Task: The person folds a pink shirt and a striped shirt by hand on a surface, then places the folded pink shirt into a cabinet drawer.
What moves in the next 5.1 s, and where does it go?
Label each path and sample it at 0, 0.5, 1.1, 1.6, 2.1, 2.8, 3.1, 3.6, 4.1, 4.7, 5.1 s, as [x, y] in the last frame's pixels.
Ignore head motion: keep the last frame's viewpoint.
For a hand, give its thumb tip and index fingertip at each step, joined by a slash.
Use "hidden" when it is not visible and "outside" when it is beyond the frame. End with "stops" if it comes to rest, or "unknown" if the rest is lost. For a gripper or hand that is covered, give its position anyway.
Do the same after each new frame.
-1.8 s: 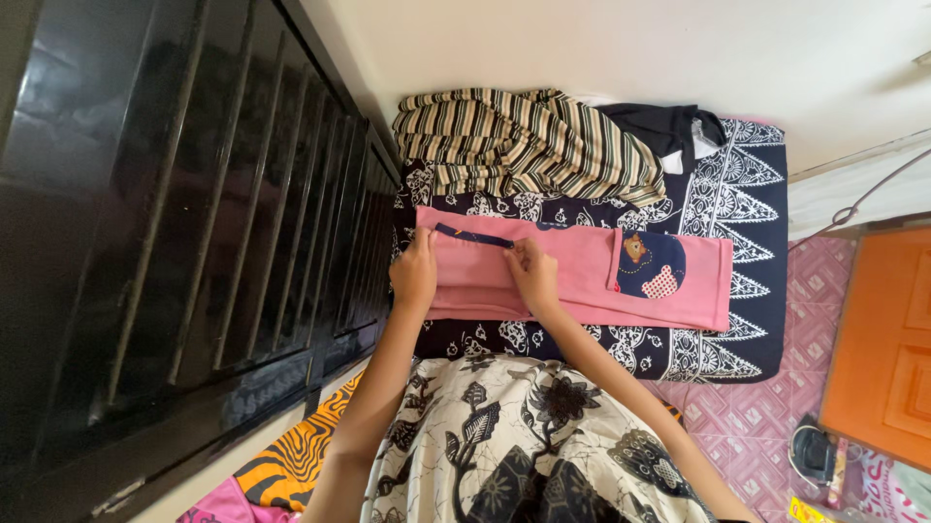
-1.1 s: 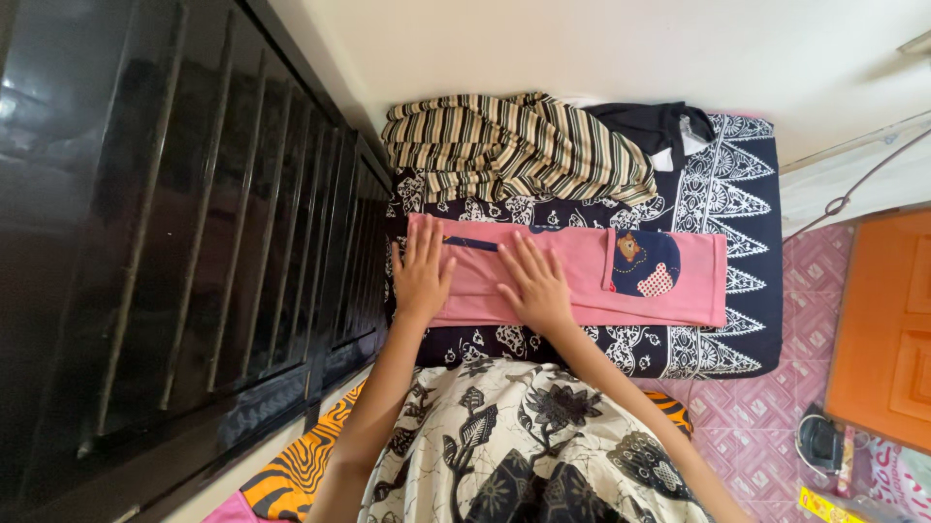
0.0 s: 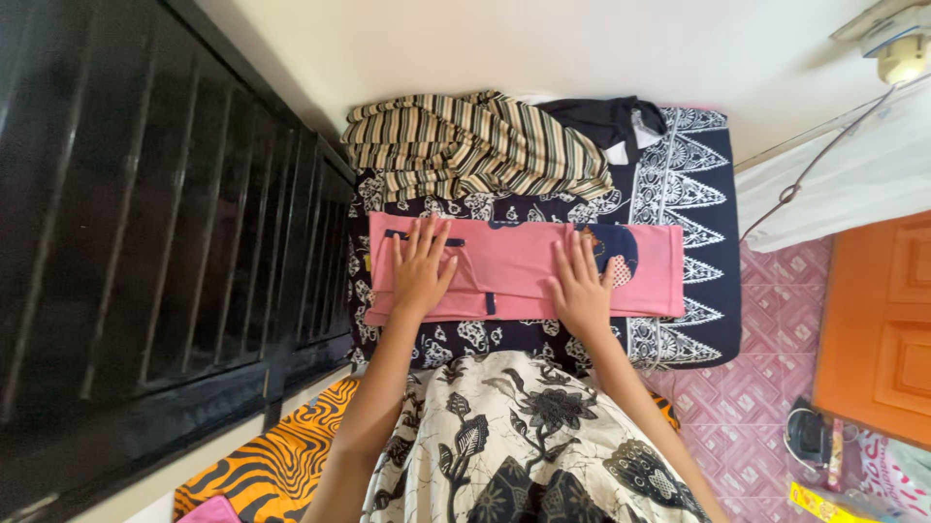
left hand: [455, 259]/[446, 221] [455, 254]/[450, 217] [419, 286]/[415, 251] [463, 277]/[462, 257] [385, 264]/[405, 235] [373, 291]/[388, 263] [369, 255]/[367, 237] [372, 218]/[368, 222] [357, 213]/[356, 213] [364, 207]/[342, 199] [446, 250]/[426, 220]
right hand: [549, 278]/[559, 241] [647, 258]/[669, 225] [630, 311]/[640, 273] [548, 301]/[551, 269] [660, 278]/[641, 255] [685, 283]/[652, 260] [715, 269]/[687, 247] [673, 213]/[680, 211] [680, 204]/[685, 207] [666, 223]/[687, 202] [607, 253]/[623, 217]

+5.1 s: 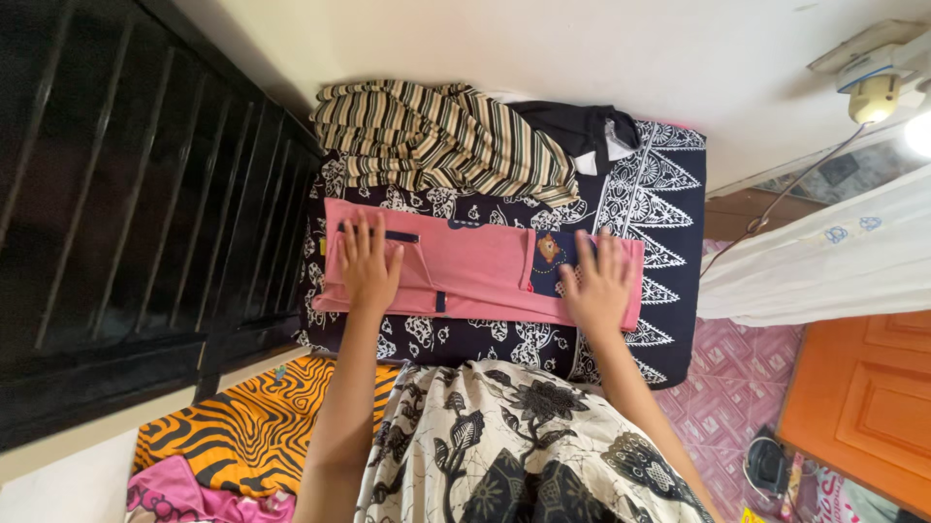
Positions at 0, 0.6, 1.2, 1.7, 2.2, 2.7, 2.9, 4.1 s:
pink shirt with navy trim: [480, 269] [469, 257] [426, 270] [406, 269] [400, 274] [389, 270] [389, 267] [398, 268]
left hand: [400, 246]/[381, 213] [375, 229]/[345, 193] [471, 264]/[490, 267] [370, 247]/[376, 241] [337, 255]/[326, 243] [448, 266]/[455, 240] [448, 271]/[451, 238] [400, 278]/[380, 239]
right hand: [562, 265]/[582, 230] [597, 270]/[626, 280] [480, 309]/[486, 286] [486, 303]/[494, 288] [464, 330]/[465, 306] [461, 251]/[457, 226] [465, 250]/[463, 222] [454, 260]/[459, 227]

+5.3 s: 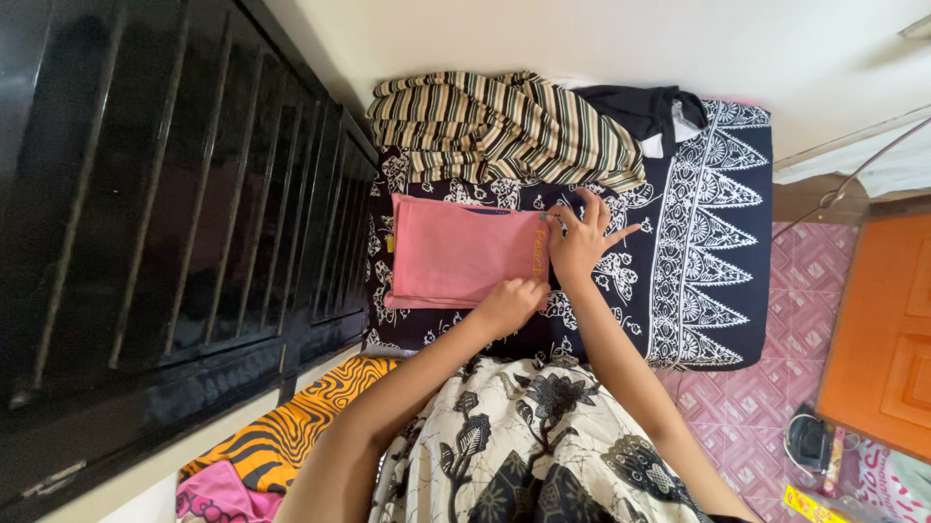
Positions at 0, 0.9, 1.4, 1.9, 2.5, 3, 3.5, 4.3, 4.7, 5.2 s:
pink shirt with navy trim: [470, 254] [468, 253] [476, 251] [465, 247] [514, 254] [520, 266] [520, 275] [522, 243] stops
left hand: [530, 299]/[541, 287] [418, 236]/[408, 204] [468, 259]/[454, 223] [450, 260]/[450, 259] [481, 216]/[502, 224] [494, 249]/[498, 249] [491, 254]/[497, 250] [500, 234]/[503, 212] [471, 263]/[453, 231] [494, 221]/[480, 189]
right hand: [548, 218]/[550, 218] [522, 248]/[528, 216] [525, 256]/[560, 228] [512, 245]/[526, 239] [480, 356]/[459, 336] [553, 316]/[553, 294] [554, 252]/[547, 255] [548, 243]/[562, 208] [566, 260]/[581, 225] [559, 231]/[577, 198]

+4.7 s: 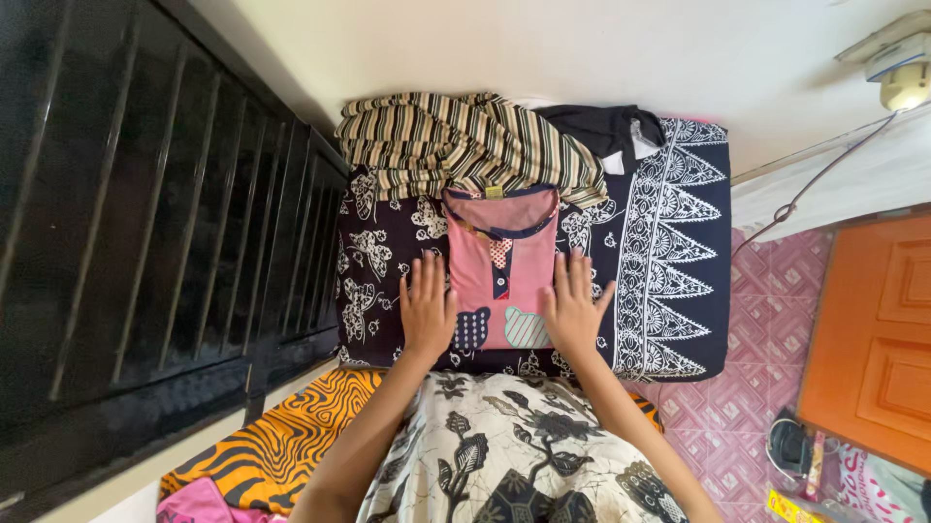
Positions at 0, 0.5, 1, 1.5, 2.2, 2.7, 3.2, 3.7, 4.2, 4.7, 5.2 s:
pink shirt with navy trim: [500, 270] [508, 268] [507, 268] [508, 258] [504, 276] [502, 265] [503, 264] [511, 263] [512, 262] [507, 259] [507, 251]
left hand: [454, 289]/[436, 257] [476, 247]/[463, 216] [475, 264]/[460, 259] [472, 240]/[479, 243] [470, 287]/[469, 294] [457, 254]/[452, 264] [469, 261]/[467, 253] [503, 274]/[492, 238] [507, 273]/[502, 236] [450, 266]/[433, 242] [464, 276]/[479, 247]
right hand: [546, 286]/[561, 252] [540, 258]/[558, 226] [544, 270]/[551, 259] [560, 247]/[562, 257] [544, 288]/[536, 293] [550, 255]/[553, 261] [548, 254]/[554, 234] [540, 257]/[547, 224] [525, 263]/[526, 229] [539, 268]/[553, 231] [548, 281]/[540, 255]

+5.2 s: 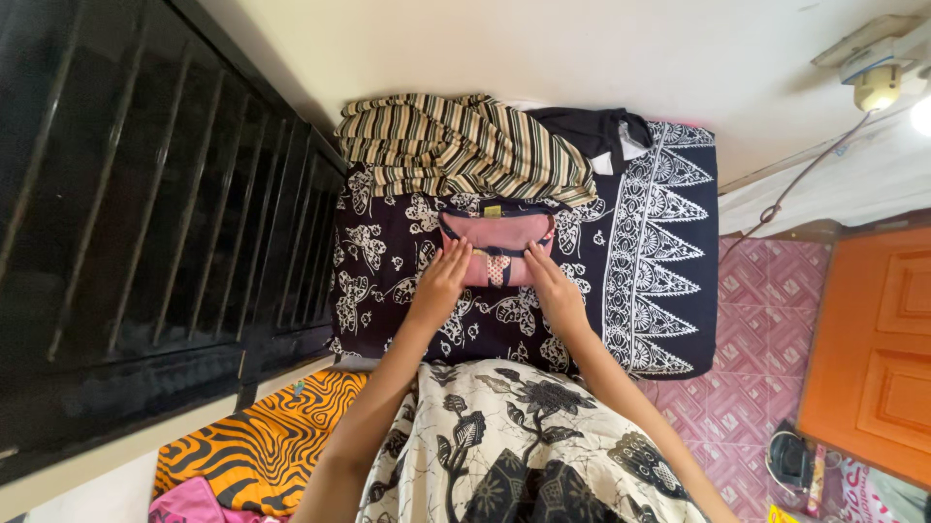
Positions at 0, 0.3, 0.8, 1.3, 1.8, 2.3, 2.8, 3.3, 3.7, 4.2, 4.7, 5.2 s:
pink shirt with navy trim: [498, 248] [503, 254] [500, 281] [497, 279] [501, 276] [510, 264] [501, 268] [507, 265] [524, 270] [564, 301] [619, 429] [603, 514]
left hand: [456, 273]/[469, 244] [463, 253]/[459, 245] [459, 258]/[443, 244] [488, 281]/[474, 245] [458, 251]/[439, 223] [481, 254]/[478, 236] [467, 294]/[475, 291] [479, 277]/[458, 267] [473, 280]/[482, 267] [498, 304]/[518, 295] [521, 428]/[553, 405] [503, 521]/[544, 488]
right hand: [538, 278]/[530, 252] [550, 243]/[544, 240] [548, 260]/[569, 237] [506, 277]/[512, 242] [548, 248]/[559, 219] [549, 251]/[552, 238] [537, 303]/[541, 301] [552, 278]/[560, 269] [565, 285]/[558, 268] [638, 318]/[621, 300] [713, 462]/[705, 411] outside/[676, 481]

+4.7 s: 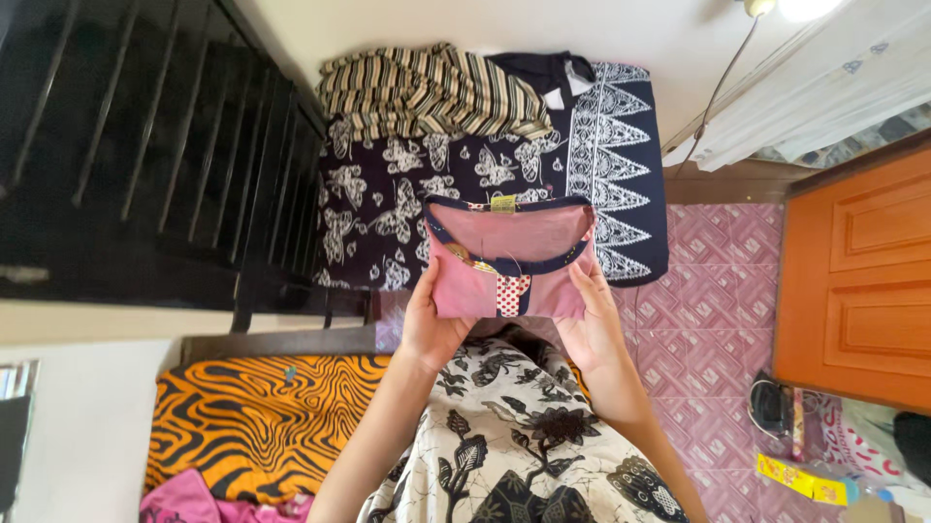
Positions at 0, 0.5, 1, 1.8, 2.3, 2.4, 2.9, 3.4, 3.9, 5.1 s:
pink shirt with navy trim: [509, 257] [501, 308] [435, 350] [274, 422] [204, 494] [179, 504] [94, 522] outside outside outside
cream cabinet door with mirror: hidden [84, 325] [84, 325] [84, 325] [84, 325] [84, 325] [84, 325] [84, 325] [84, 325] [158, 392]
left hand: [432, 263]/[461, 252] [412, 330]/[451, 315] [330, 385]/[329, 344] [63, 508]/[84, 492] outside outside outside outside outside outside
right hand: [577, 268]/[574, 235] [570, 330]/[556, 298] [475, 386]/[474, 347] [238, 496]/[229, 490] outside outside outside outside outside outside

